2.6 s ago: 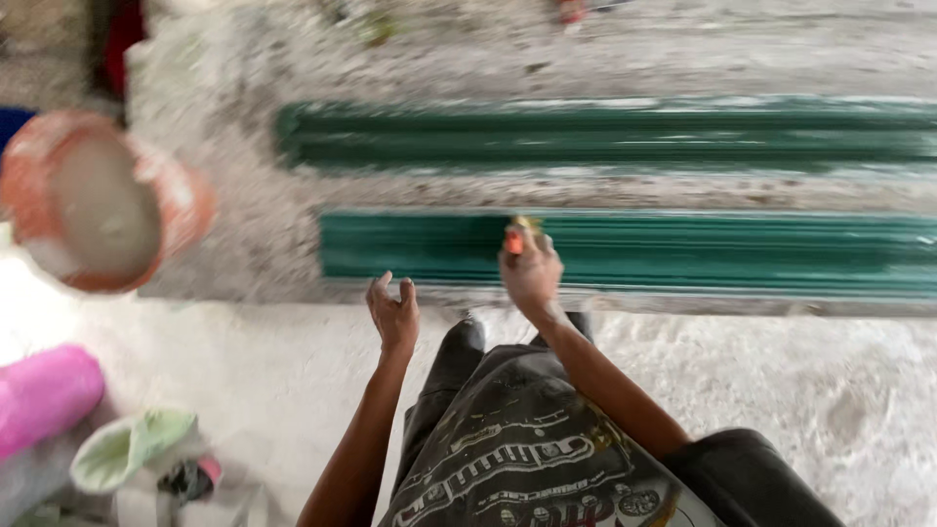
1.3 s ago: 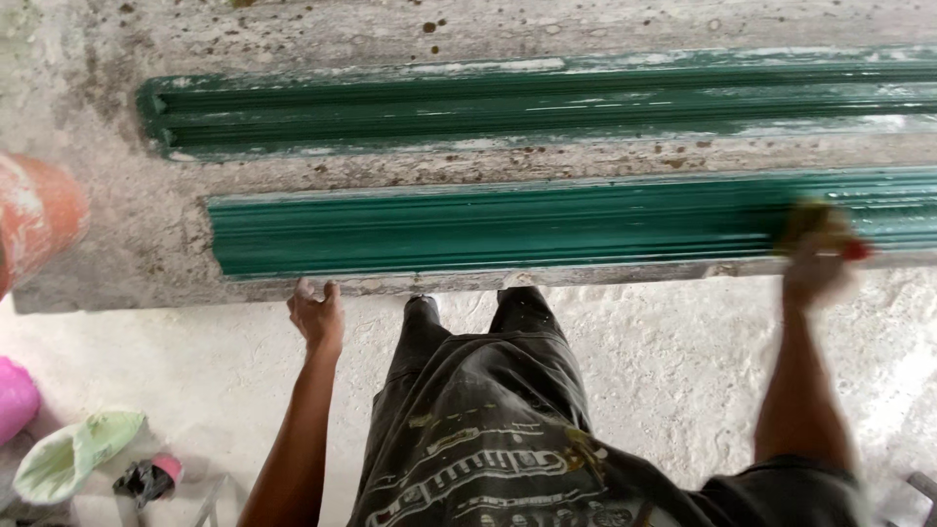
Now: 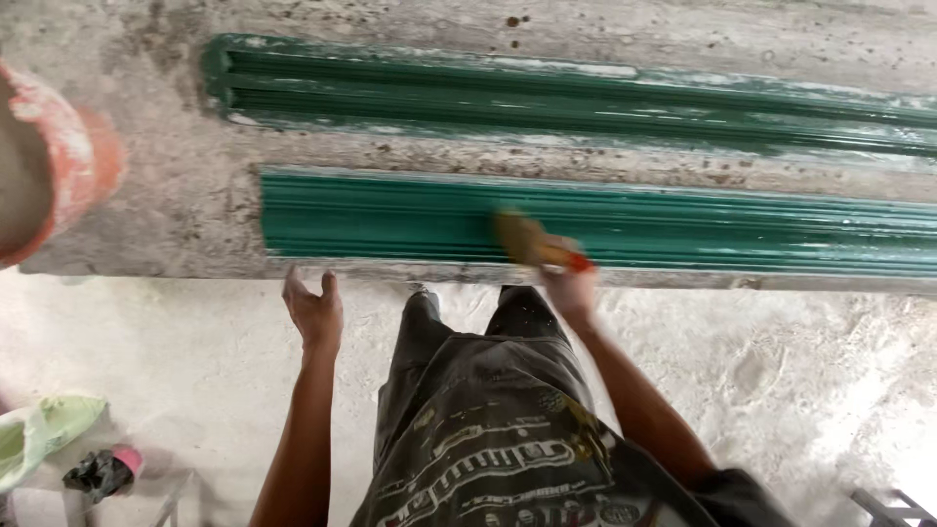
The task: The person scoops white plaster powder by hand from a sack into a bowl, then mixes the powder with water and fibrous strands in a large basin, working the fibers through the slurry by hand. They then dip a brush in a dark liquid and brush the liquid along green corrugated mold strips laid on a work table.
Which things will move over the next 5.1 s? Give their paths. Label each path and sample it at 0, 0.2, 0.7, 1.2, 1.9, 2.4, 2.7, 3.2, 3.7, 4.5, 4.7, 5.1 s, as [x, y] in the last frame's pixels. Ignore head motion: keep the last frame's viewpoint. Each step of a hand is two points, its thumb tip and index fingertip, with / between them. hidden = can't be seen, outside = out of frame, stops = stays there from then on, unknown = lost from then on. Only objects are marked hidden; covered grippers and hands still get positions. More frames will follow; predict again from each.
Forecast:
paintbrush with red-tipped handle: [539, 244] [685, 256] [638, 208] [265, 194] [683, 220] outside [710, 223] [809, 234] outside outside outside [832, 213]
left hand: [331, 270]/[292, 261] [340, 256]/[296, 250] [378, 265]/[302, 243] [369, 275]/[319, 243] [466, 287]/[430, 253] [596, 299]/[567, 262] [623, 291]/[595, 257] [688, 300]/[652, 273] [760, 289]/[731, 263] [813, 280]/[779, 263] [830, 281]/[799, 264] [811, 300]/[780, 280]
right hand: [539, 263]/[547, 240] [676, 258]/[679, 254] [621, 207]/[629, 203] [273, 216]/[266, 186] [687, 228]/[693, 216] outside/[936, 245] [696, 231]/[700, 225] [799, 238]/[807, 230] outside outside outside [826, 226]/[832, 203]

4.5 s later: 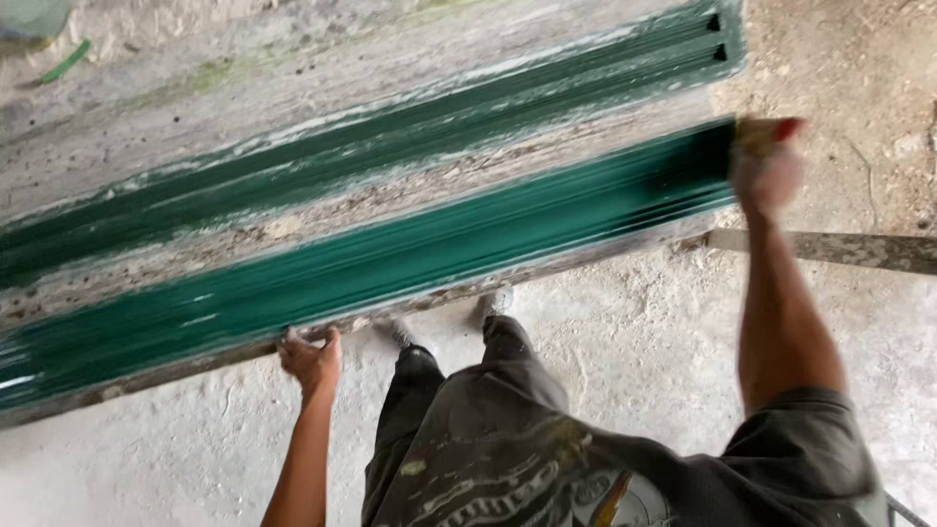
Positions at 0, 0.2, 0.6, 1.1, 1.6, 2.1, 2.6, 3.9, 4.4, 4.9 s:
paintbrush with red-tipped handle: [764, 135] [549, 184] [264, 265] [384, 240] [714, 139] [500, 223] [769, 162] [220, 299] [625, 189] [803, 147]
left hand: [335, 321]/[282, 318] [336, 321]/[289, 316] [322, 346]/[282, 337] [332, 329]/[294, 319] [453, 277]/[418, 258] [424, 295]/[391, 278] [422, 290]/[389, 272] [232, 393]/[210, 389] [371, 274]/[347, 258] [429, 269]/[407, 251]
right hand: [735, 122]/[736, 134] [537, 189]/[544, 182] [264, 279]/[259, 256] [397, 251]/[379, 233] [719, 147]/[714, 135] [508, 238]/[506, 216] [764, 154]/[755, 159] [224, 314]/[215, 298] [623, 184]/[622, 185] [782, 140]/[773, 155]

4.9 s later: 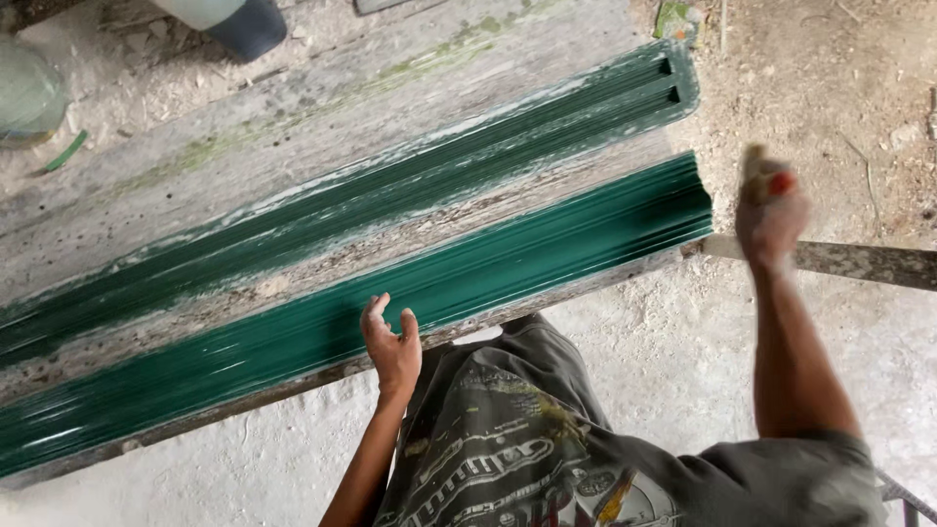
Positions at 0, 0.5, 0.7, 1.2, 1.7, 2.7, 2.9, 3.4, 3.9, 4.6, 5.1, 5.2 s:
paintbrush with red-tipped handle: [764, 174] [456, 282] [336, 317] [56, 371] [295, 210] [650, 82] [521, 111] [230, 209] outside [313, 229] [606, 125] [643, 106]
left hand: [407, 314]/[385, 298] [313, 350]/[292, 341] [242, 383]/[224, 378] [156, 436]/[139, 438] [240, 340]/[223, 333] [382, 246]/[362, 233] [365, 253]/[345, 241] [202, 302]/[189, 295] [99, 398]/[92, 397] [193, 304]/[181, 294] [384, 238]/[364, 221] [404, 238]/[385, 221]
right hand: [743, 169]/[737, 182] [445, 295]/[448, 278] [333, 340]/[329, 320] [74, 378]/[55, 373] [310, 210]/[294, 206] [645, 79]/[638, 80] [525, 128]/[526, 122] [235, 225]/[228, 217] outside [337, 239]/[306, 227] [612, 136]/[592, 120] [660, 106]/[637, 92]

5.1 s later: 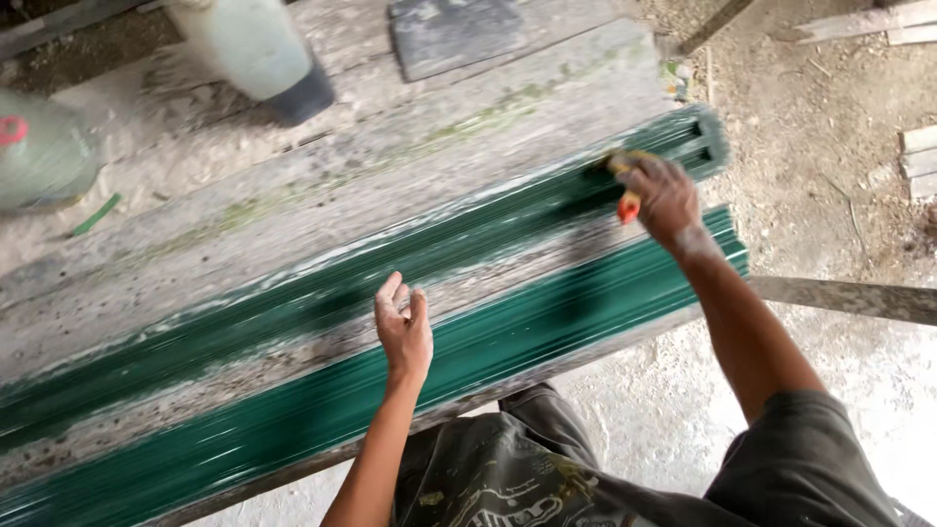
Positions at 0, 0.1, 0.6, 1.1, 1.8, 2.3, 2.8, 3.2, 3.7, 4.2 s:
paintbrush with red-tipped handle: [627, 179] [659, 160] [704, 111] [669, 160] [703, 143] [442, 239] [567, 220] [751, 122] [461, 215] [674, 140]
left hand: [418, 293]/[395, 276] [439, 292]/[416, 275] [439, 294]/[414, 278] [438, 289]/[413, 273] [439, 289]/[417, 275] [404, 316]/[382, 306] [402, 318]/[381, 307] [420, 324]/[399, 311] [450, 299]/[430, 283] [427, 318]/[406, 306]
right hand: [633, 188]/[613, 175] [675, 160]/[653, 148] [675, 124]/[663, 124] [667, 167]/[654, 170] [700, 150]/[691, 142] [449, 258]/[430, 254] [572, 234]/[551, 217] [728, 119]/[725, 128] [465, 215]/[464, 209] [661, 142]/[666, 142]

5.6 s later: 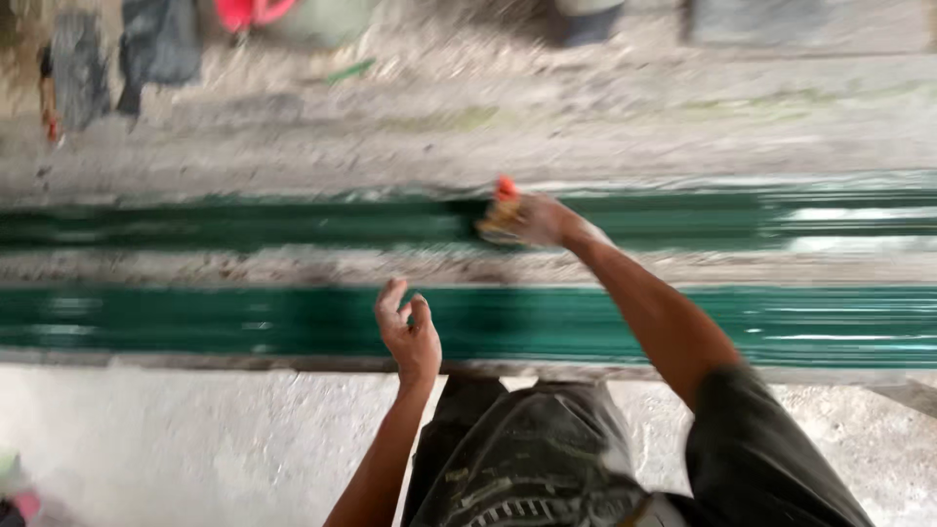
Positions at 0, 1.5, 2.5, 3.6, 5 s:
paintbrush with red-tipped handle: [499, 211] [630, 216] [583, 220] outside [268, 181]
left hand: [418, 298]/[403, 284] [431, 308]/[418, 294] [428, 277]/[420, 266] [478, 271]/[453, 264] [201, 367]/[208, 354]
right hand: [502, 224]/[500, 219] [613, 224]/[627, 215] [594, 233]/[575, 212] outside [250, 188]/[260, 179]

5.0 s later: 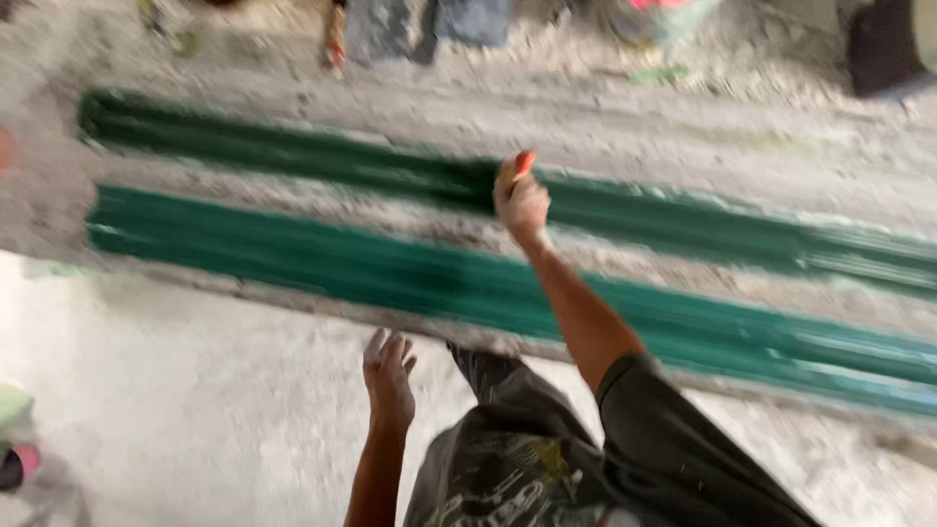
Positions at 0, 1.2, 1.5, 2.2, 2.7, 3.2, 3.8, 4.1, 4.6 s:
paintbrush with red-tipped handle: [514, 174] [659, 274] [456, 236] [311, 185] [629, 261] [654, 246] [211, 145] [115, 93] [347, 177]
left hand: [395, 345]/[383, 334] [363, 256]/[353, 247] [311, 241]/[308, 232] [213, 232]/[201, 236] [310, 225]/[306, 217] [315, 230]/[307, 222] [180, 232]/[180, 233] [154, 249]/[158, 251] [236, 222]/[237, 218]
right hand: [494, 177]/[505, 170] [675, 248]/[683, 262] [456, 221]/[468, 234] [312, 191]/[303, 182] [629, 266]/[631, 252] [678, 220]/[711, 243] [197, 137]/[211, 133] [110, 98]/[107, 86] [358, 188]/[345, 173]

